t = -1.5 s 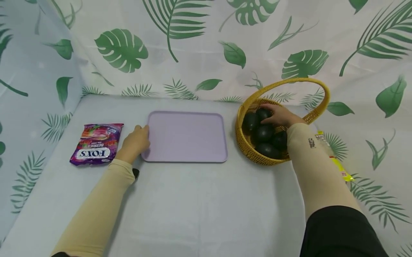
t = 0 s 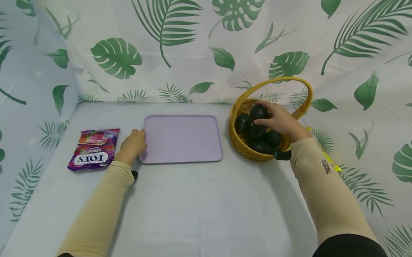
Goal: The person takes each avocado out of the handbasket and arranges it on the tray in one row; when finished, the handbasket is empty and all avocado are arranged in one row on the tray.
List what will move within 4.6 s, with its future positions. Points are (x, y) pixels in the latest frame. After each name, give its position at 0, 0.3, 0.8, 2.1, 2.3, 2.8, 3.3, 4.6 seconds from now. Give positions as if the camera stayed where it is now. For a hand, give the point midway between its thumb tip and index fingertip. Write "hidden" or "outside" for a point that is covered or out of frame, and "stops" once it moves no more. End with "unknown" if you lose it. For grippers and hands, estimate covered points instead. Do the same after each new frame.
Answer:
dark green avocado: (258, 114) (256, 118) (243, 126) (216, 143) stops
right hand: (262, 112) (258, 117) (247, 125) (219, 141) (218, 141) (217, 142) (217, 142) (221, 143)

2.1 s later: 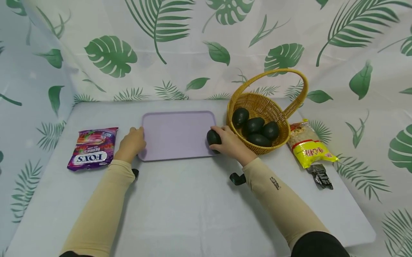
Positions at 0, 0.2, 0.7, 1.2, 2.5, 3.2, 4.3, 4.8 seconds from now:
right hand: (217, 136) (216, 137) (215, 137) (215, 137) (219, 138) (218, 138) (251, 113) (253, 109)

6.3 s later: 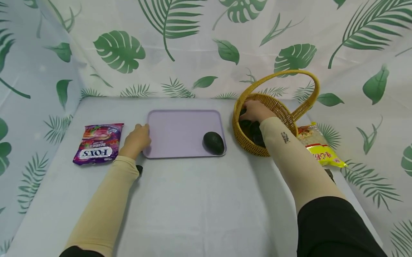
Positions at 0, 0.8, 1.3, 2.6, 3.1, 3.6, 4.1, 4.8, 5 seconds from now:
dark green avocado: (214, 143) (214, 143) (214, 143) (214, 143) (216, 140) (218, 136) (221, 133) hidden hidden
dark green avocado: (243, 112) (242, 111) (246, 110) (219, 133) (199, 139) (199, 142) stops
right hand: (246, 115) (243, 117) (247, 110) (221, 133) (201, 139) (202, 140) stops

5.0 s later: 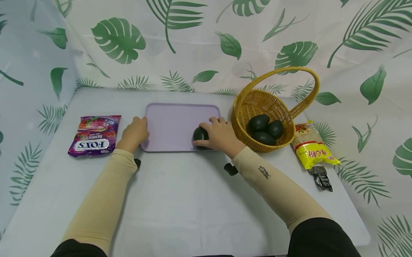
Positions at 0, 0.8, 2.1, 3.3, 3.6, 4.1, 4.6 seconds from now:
right hand: (204, 134) (207, 135) (206, 133) (257, 113) (261, 112) (261, 118) (261, 119)

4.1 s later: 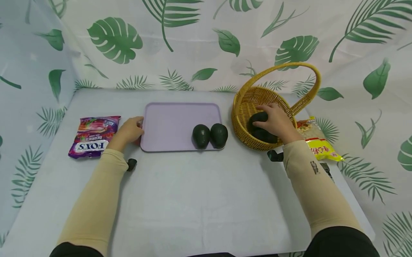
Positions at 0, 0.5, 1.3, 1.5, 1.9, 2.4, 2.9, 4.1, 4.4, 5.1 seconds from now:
dark green avocado: (258, 119) (258, 119) (254, 120) (253, 119) (254, 120) (253, 119) (254, 117) (242, 125) (232, 125) (201, 126)
right hand: (262, 116) (262, 117) (257, 119) (256, 119) (255, 118) (255, 119) (255, 116) (243, 129) (233, 131) (202, 132)

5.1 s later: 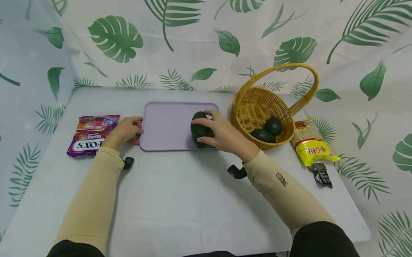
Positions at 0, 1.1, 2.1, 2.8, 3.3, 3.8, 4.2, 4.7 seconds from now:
dark green avocado: (201, 126) (180, 133) (181, 133) (180, 133) (180, 134) stops
right hand: (202, 131) (183, 143) (184, 140) (183, 140) (182, 137) (194, 129) (211, 126) (223, 126)

